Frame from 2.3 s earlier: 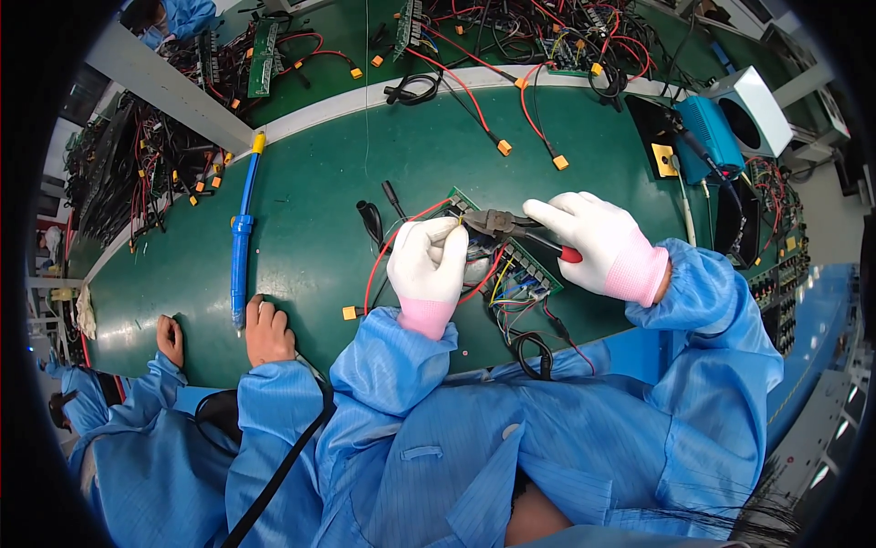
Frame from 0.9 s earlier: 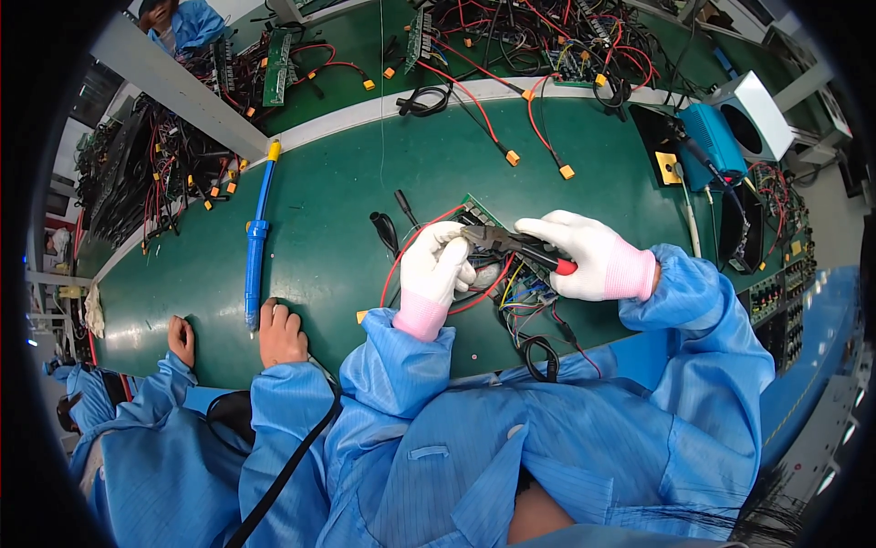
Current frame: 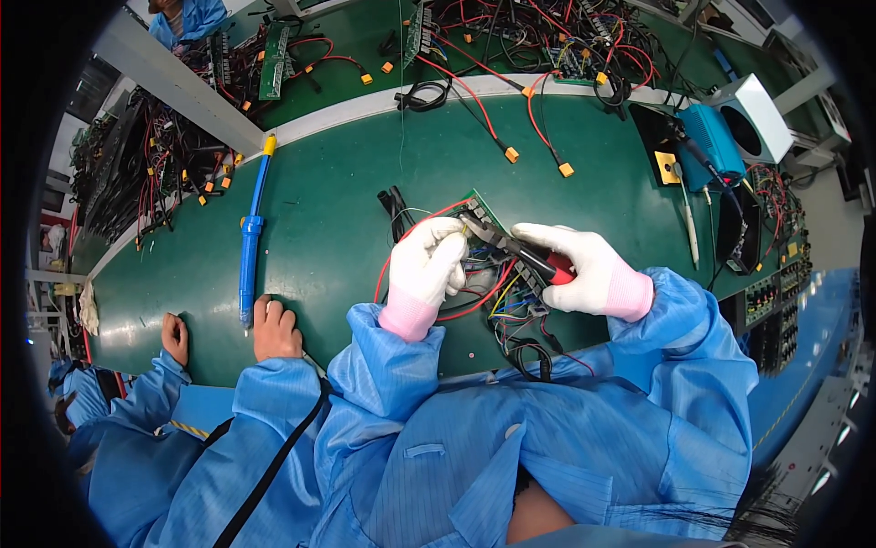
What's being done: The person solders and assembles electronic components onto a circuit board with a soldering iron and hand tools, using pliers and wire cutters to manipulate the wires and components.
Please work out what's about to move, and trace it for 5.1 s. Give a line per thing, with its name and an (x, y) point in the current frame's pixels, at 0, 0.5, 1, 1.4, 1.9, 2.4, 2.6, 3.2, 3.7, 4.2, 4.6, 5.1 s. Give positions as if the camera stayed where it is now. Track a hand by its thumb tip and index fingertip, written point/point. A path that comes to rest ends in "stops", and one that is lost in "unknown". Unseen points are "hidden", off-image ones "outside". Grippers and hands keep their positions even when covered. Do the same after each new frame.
red-handled wire cutters: (517, 251) (518, 253) (516, 252) (543, 233) (527, 242) (542, 237) (538, 239) (540, 238) (545, 240) (551, 216) (550, 234) (558, 221)
left hand: (455, 242)/(461, 227) (453, 247)/(461, 235) (461, 250)/(469, 243) (458, 251)/(468, 245) (465, 254)/(464, 241) (477, 258)/(476, 245) (479, 261)/(478, 246) (477, 267)/(476, 252) (477, 271)/(479, 254) (476, 270)/(481, 251) (478, 268)/(480, 250) (472, 258)/(470, 245)
right hand: (558, 294)/(520, 233) (557, 301)/(519, 241) (549, 280)/(524, 223) (566, 264)/(547, 206) (558, 258)/(539, 216) (576, 229)/(551, 205) (571, 223)/(546, 204) (572, 218)/(550, 204) (594, 225)/(550, 214) (602, 232)/(555, 212) (600, 228)/(553, 208) (595, 225)/(561, 200)

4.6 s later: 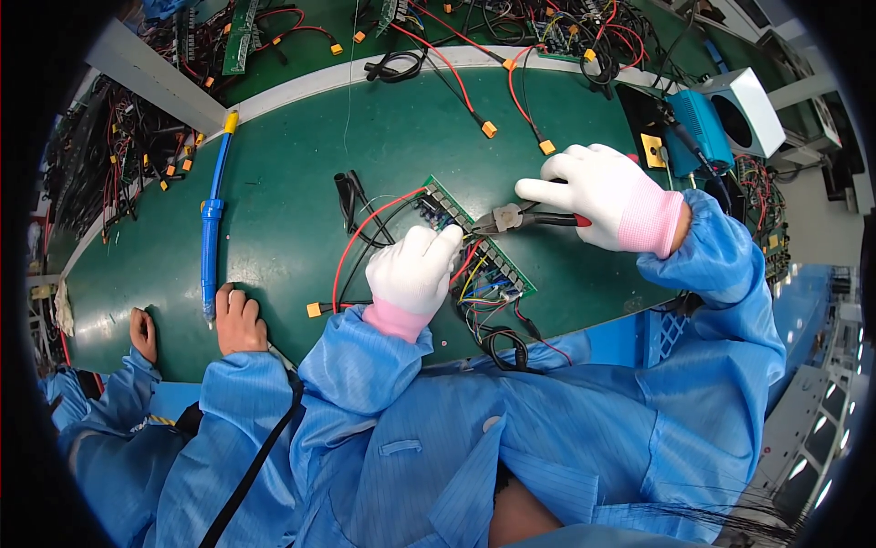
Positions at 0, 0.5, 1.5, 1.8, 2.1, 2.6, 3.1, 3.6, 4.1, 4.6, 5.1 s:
red-handled wire cutters: (528, 215) (536, 201) (539, 187) stops
green circuit board with wires: (475, 247) (475, 247) (475, 247) (475, 247) (475, 247) (475, 247) (475, 247) (475, 247) (449, 221) (455, 211) (464, 203)
left hand: (450, 251)/(452, 231) (443, 240)/(441, 226) (413, 221)/(409, 205) (409, 223)/(411, 205) (408, 223)/(412, 203) (411, 224)/(409, 204) (413, 228)/(408, 210) (412, 227)/(407, 214) (410, 225)/(402, 217) (389, 219)/(383, 206) (380, 213)/(369, 195)
right hand: (582, 210)/(533, 187) (576, 207)/(541, 178) (433, 211)/(420, 207) (433, 212)/(421, 208) (433, 213)/(419, 206) (433, 213)/(421, 206) (429, 213)/(421, 208) (432, 209)/(424, 204) (467, 245)/(460, 213) (469, 243)/(449, 205) (483, 209)/(439, 194)

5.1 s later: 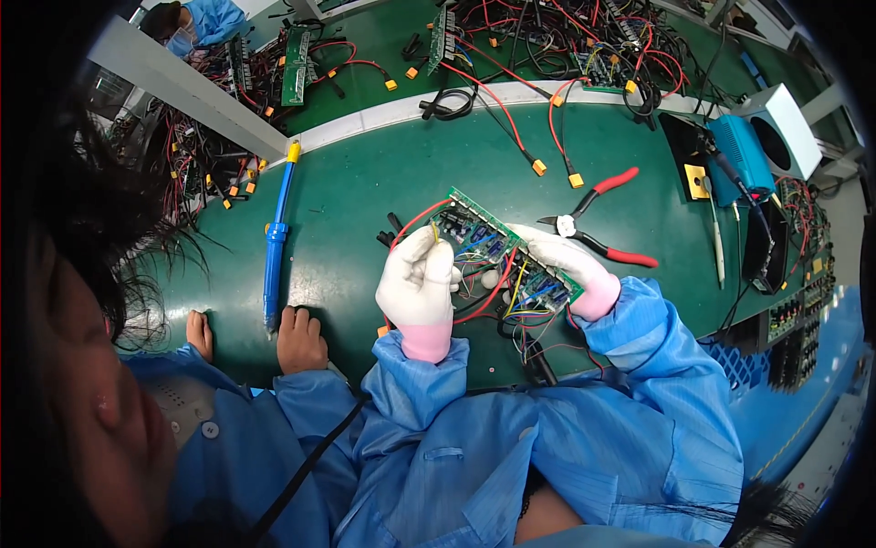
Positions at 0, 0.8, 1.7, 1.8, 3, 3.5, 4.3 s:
green circuit board with wires: (509, 255) (512, 253) (483, 244) (481, 246) (498, 255) stops
dark blue soldering iron: (724, 164) (724, 164) (724, 164) (724, 164) (724, 164) (727, 168) (608, 237)
left hand: (439, 250)/(428, 231) (450, 248)/(440, 230) (439, 240)/(448, 214) (449, 246)/(454, 217) (477, 255)/(462, 211) (480, 260)/(466, 211) (483, 263)/(473, 213)
right hand: (533, 249)/(493, 232) (527, 240)/(491, 233) (496, 287)/(484, 253) (496, 284)/(483, 251) (651, 224)/(665, 192) (756, 191)/(745, 182) (639, 240)/(628, 218)

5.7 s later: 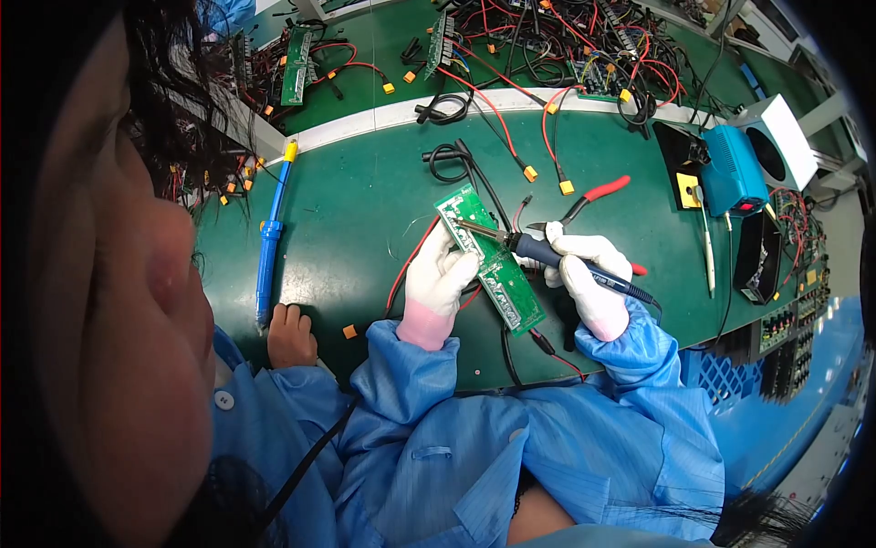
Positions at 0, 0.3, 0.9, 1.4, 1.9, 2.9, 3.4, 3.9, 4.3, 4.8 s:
green circuit board with wires: (489, 259) (489, 259) (493, 258) (493, 258) (485, 260) (492, 260) (493, 261) (495, 259) (511, 257) (510, 258)
dark blue soldering iron: (539, 251) (539, 255) (540, 250) (539, 250) (734, 189) (542, 249) (543, 249) (591, 227) (717, 186) (609, 234)
left hand: (473, 263)/(463, 217) (475, 262)/(463, 215) (476, 259)/(463, 214) (477, 260)/(465, 216) (469, 260)/(457, 217) (479, 262)/(463, 215) (478, 263)/(464, 216) (479, 264)/(466, 215) (490, 258)/(476, 209) (479, 258)/(478, 215)
right hand: (564, 266)/(557, 245) (562, 271)/(557, 249) (567, 262)/(561, 243) (567, 263)/(562, 244) (734, 216)/(737, 198) (559, 266)/(549, 242) (558, 268)/(548, 243) (612, 244)/(604, 219) (724, 211)/(729, 194) (647, 261)/(626, 228)

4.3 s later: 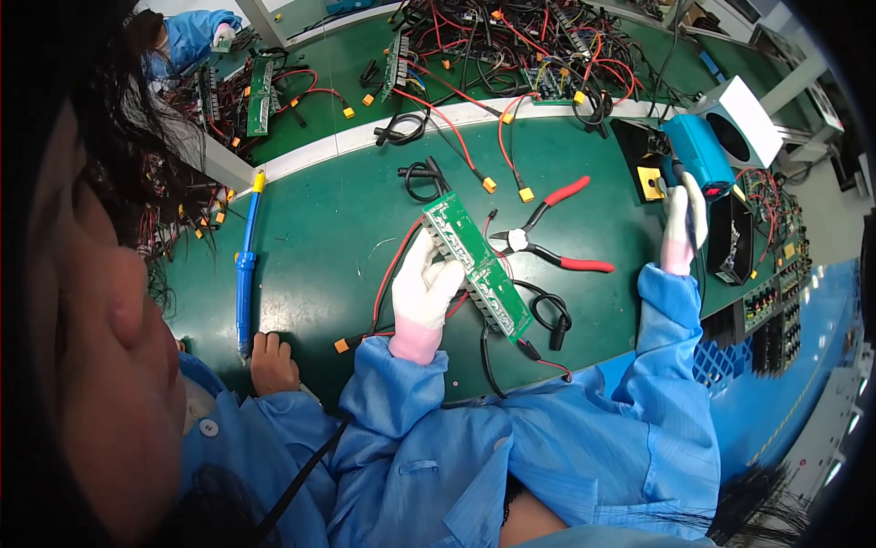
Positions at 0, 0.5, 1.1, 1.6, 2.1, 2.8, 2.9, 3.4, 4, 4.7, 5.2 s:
green circuit board with wires: (478, 267) (477, 268) (473, 272) (472, 272) (470, 273) (474, 273) (473, 274) (492, 255) (530, 234) (545, 234) (538, 238)
dark blue soldering iron: (677, 175) (560, 238) (518, 264) (518, 256) (520, 256) (671, 177) (677, 178) (551, 230) (557, 200) (565, 207) (562, 214)
left hand: (458, 270)/(440, 224) (447, 271)/(443, 230) (448, 271)/(439, 236) (445, 270)/(440, 236) (445, 272)/(440, 237) (452, 280)/(447, 238) (452, 281)/(447, 238) (471, 259)/(460, 221) (487, 220)/(485, 197) (495, 215)/(493, 208) (482, 218)/(481, 202)
right hand: (689, 199)/(693, 182) (611, 258)/(587, 228) (547, 276)/(530, 254) (545, 259)/(528, 244) (552, 260)/(533, 245) (682, 191)/(681, 172) (687, 193)/(685, 176) (530, 292)/(548, 250) (559, 270)/(577, 216) (580, 262)/(584, 209) (575, 261)/(577, 210)

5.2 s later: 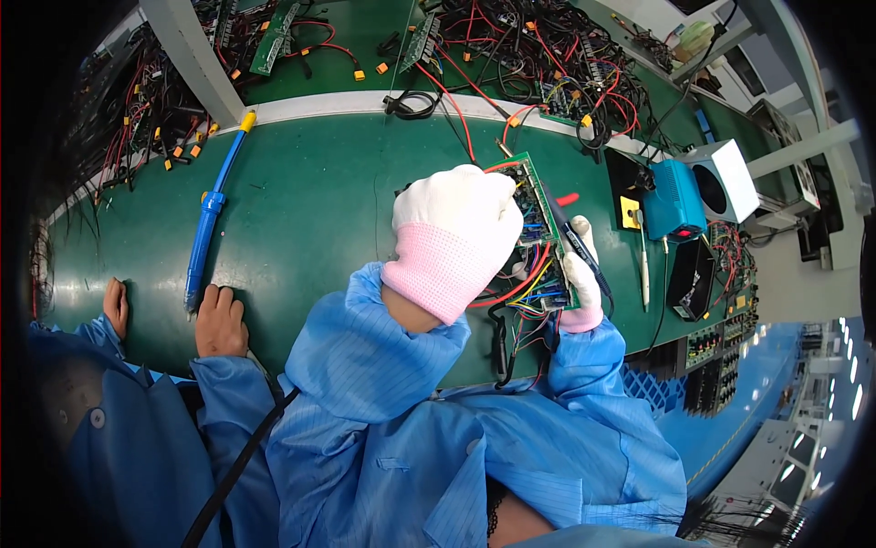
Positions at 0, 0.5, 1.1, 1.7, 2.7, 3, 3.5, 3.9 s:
green circuit board with wires: (537, 236) (537, 235) (455, 246) (453, 252) (473, 237) (474, 238) (432, 261) (431, 260)
dark blue soldering iron: (558, 219) (555, 214) (480, 246) (472, 249) (505, 221) (500, 225) (447, 251) (447, 249)
left hand: (493, 204)/(491, 188) (488, 204)/(492, 188) (413, 245)/(424, 236) (417, 248)/(424, 237) (428, 229)/(430, 221) (427, 230)/(431, 227) (400, 261)/(402, 247) (401, 264)/(402, 239)
right hand: (564, 265)/(572, 219) (550, 279)/(570, 228) (481, 296)/(480, 282) (477, 295)/(473, 282) (497, 279)/(506, 247) (492, 287)/(501, 259) (459, 302)/(450, 284) (458, 299)/(450, 281)

